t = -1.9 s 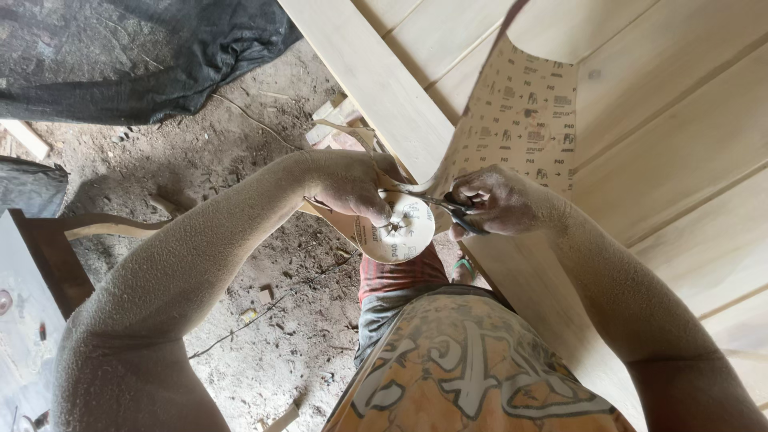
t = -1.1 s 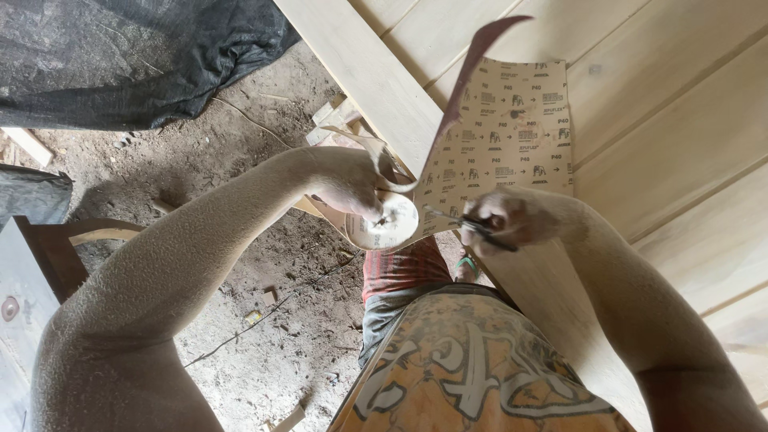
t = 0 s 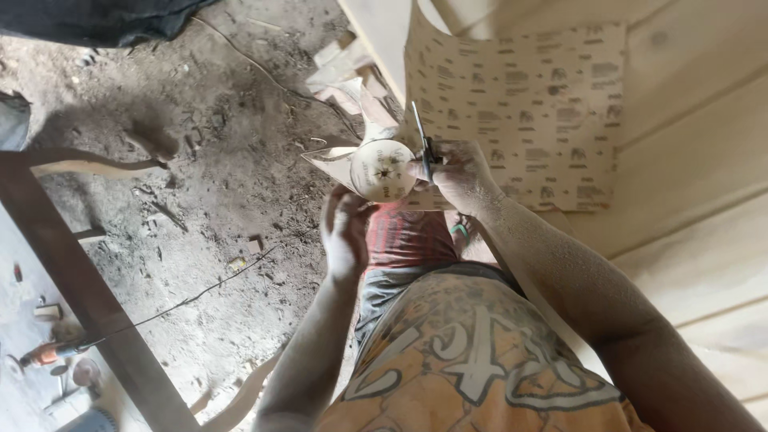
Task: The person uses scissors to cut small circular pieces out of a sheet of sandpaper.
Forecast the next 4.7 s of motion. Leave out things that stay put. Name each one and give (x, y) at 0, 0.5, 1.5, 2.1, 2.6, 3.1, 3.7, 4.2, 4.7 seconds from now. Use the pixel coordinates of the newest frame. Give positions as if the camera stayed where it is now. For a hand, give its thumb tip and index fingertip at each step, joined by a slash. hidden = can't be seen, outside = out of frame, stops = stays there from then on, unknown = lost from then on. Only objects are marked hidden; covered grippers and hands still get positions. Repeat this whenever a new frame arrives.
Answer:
black-handled scissors: (425, 146) (423, 136) (455, 173) (459, 166) (447, 157) (446, 151) (454, 151) (457, 156) (460, 159)
large printed sandpaper sheet: (514, 118) (501, 113) (487, 112) (473, 130) (472, 124) (479, 122) (483, 114) (493, 111) (514, 114)
worn sanding disc with center hole: (384, 170) (375, 168) (380, 178) (380, 170) (378, 166) (381, 166) (380, 167) (387, 177) (403, 180)
left hand: (345, 198)/(351, 186) (359, 162)/(366, 151) (365, 168)/(371, 159) (367, 157)/(372, 145) (368, 155)/(375, 145) (370, 154)/(377, 143) (373, 157)/(382, 147) (381, 165)/(392, 152) (401, 167)/(405, 149)
right hand: (408, 168)/(408, 162) (408, 157)/(407, 159) (448, 199)/(464, 181) (465, 180)/(473, 182) (449, 180)/(457, 180) (439, 172)/(438, 160) (446, 177)/(452, 167) (451, 182)/(465, 171) (453, 188)/(465, 175)

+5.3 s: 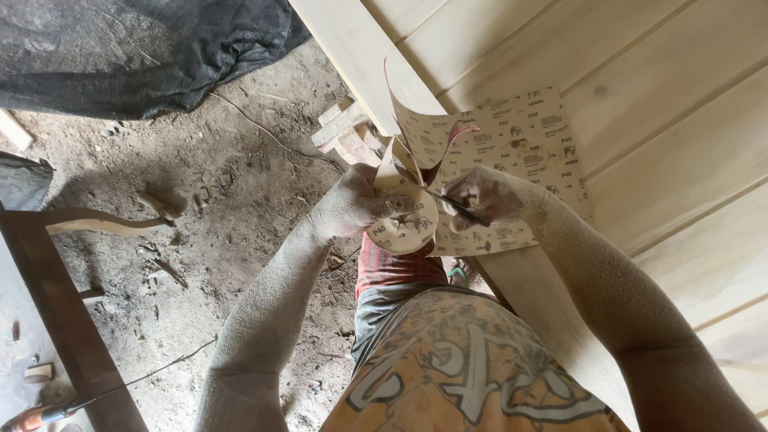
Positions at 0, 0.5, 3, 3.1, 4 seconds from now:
black-handled scissors: (454, 205) (447, 198) outside (322, 381) (334, 373)
worn sanding disc with center hole: (402, 218) (399, 215) outside outside outside
left hand: (409, 208)/(411, 193) (407, 204)/(416, 177) outside outside outside/(285, 404)
right hand: (450, 232)/(456, 220) (448, 220)/(452, 219) outside (321, 395)/(327, 387) (333, 388)/(331, 382)

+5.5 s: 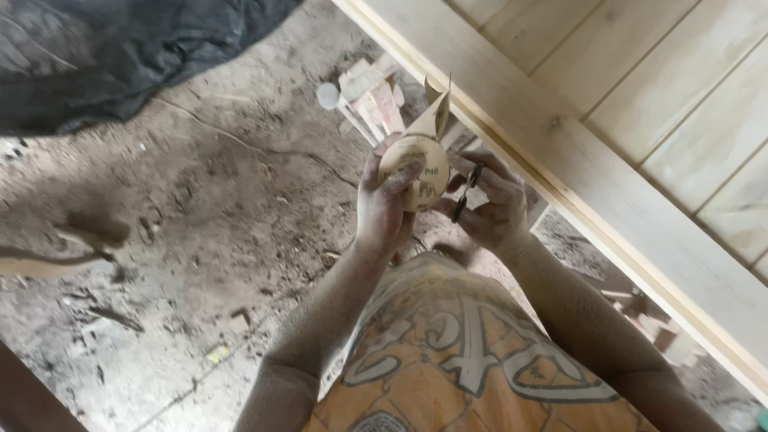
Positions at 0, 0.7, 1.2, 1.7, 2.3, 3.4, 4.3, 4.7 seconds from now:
black-handled scissors: (467, 192) (438, 217) (424, 202) (382, 263) (313, 359) outside outside outside
new round sandpaper disc: (414, 172) (380, 197) (363, 204) (337, 296) outside outside outside outside
left hand: (416, 165)/(403, 134) (386, 198)/(376, 166) (370, 205)/(350, 181) (337, 295)/(314, 281) outside outside outside outside
right hand: (435, 207)/(447, 159) (422, 230)/(404, 216) (419, 217)/(420, 223) (382, 277)/(365, 281) (316, 378)/(303, 370) outside outside outside

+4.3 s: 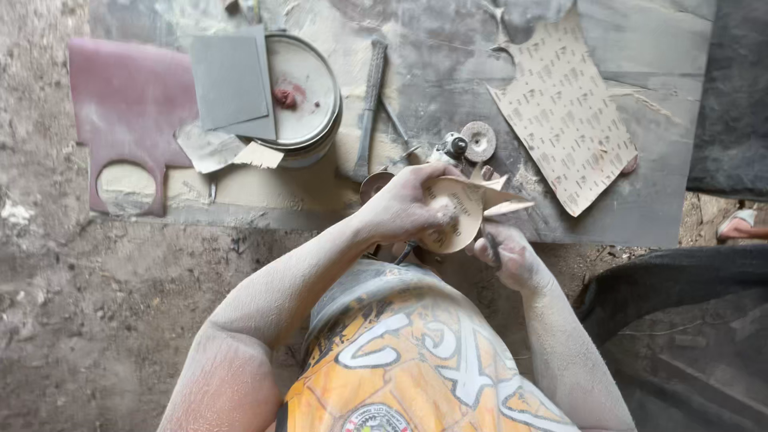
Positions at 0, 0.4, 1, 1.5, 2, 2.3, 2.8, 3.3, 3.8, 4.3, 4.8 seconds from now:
black-handled scissors: (491, 244) (502, 209) (513, 184) (518, 188) (494, 168) (519, 152) (517, 145) (523, 168) (547, 192) (530, 173) (544, 168)
worn sanding disc with center hole: hidden hidden hidden hidden hidden hidden (578, 155) (498, 178) (397, 160) (413, 204) (413, 204)
new round sandpaper disc: (449, 215) (459, 190) (475, 174) (487, 187) (476, 184) (473, 173) hidden hidden hidden (468, 166) (499, 172)
pointed beige sandpaper offcut: hidden hidden (593, 166) (587, 162) (571, 136) (439, 84) stops
left hand: (447, 218)/(464, 191) (464, 197)/(475, 167) (481, 179)/(486, 151) (485, 191)/(497, 165) (480, 187)/(489, 165) (481, 172)/(477, 151) (485, 156)/(496, 153) (474, 200)/(464, 182) (395, 188)/(379, 163) (469, 190)/(469, 175) (505, 182)/(492, 150)
right hand: (478, 242)/(459, 243) (491, 220)/(482, 219) (505, 196)/(508, 195) (510, 200)/(518, 202) (498, 188)/(504, 188) (509, 166)/(503, 165) (506, 163)/(502, 162) (509, 173)/(508, 174) (533, 198)/(532, 202) (513, 192)/(499, 163) (520, 185)/(508, 167)

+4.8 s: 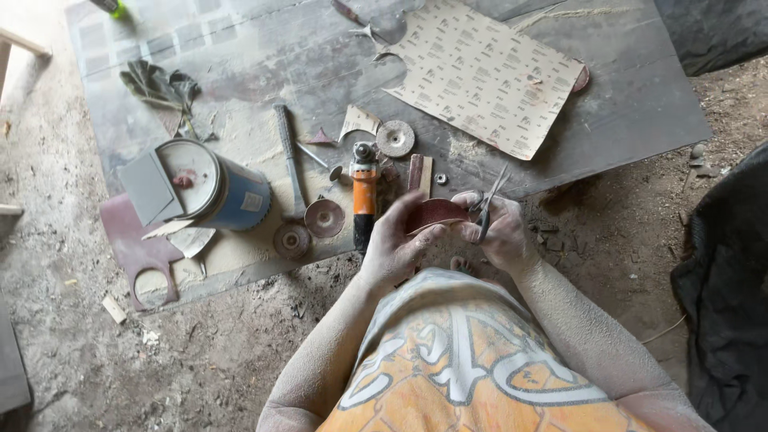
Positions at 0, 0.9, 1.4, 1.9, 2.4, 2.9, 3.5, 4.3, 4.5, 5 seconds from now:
black-handled scissors: (487, 209) (435, 186) (433, 191) (437, 178) (436, 182) (431, 171) (432, 185) (456, 183) (460, 185) (476, 185)
new round sandpaper disc: (437, 216) (402, 207) (398, 212) (397, 201) (398, 204) (395, 199) (396, 205) (416, 206) (416, 203) (434, 209)
left hand: (439, 228)/(428, 192) (402, 210)/(397, 194) (401, 209)/(397, 195) (403, 208)/(397, 193) (396, 206)/(397, 202) (386, 200)/(385, 201) (383, 203)/(387, 205) (433, 224)/(415, 178) (428, 211)/(416, 178) (442, 235)/(423, 179)
right hand: (457, 230)/(451, 209) (418, 209)/(419, 203) (413, 207)/(410, 201) (411, 193)/(409, 194) (413, 194)/(411, 192) (407, 190)/(402, 182) (409, 198)/(404, 191) (439, 204)/(432, 204) (440, 206)/(433, 204) (448, 200)/(441, 195)

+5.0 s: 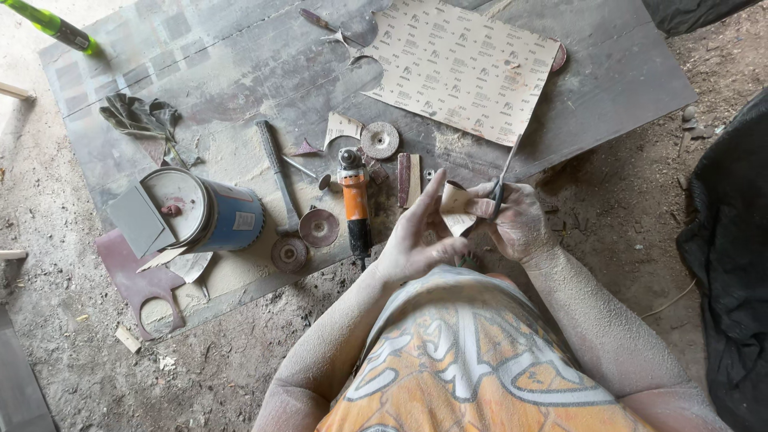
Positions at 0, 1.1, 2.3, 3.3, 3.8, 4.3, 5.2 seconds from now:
black-handled scissors: (502, 184) (514, 184) (513, 182) (483, 173) (489, 179) (491, 171) (495, 168)
new round sandpaper disc: (456, 209) (456, 195) (468, 210) (450, 202) (462, 211) (462, 209) (451, 193)
left hand: (464, 236)/(445, 178) (442, 200)/(454, 186) (469, 254)/(459, 173) (470, 214)/(453, 164) (482, 232)/(442, 233) (473, 224)/(442, 233) (470, 210)/(433, 218)

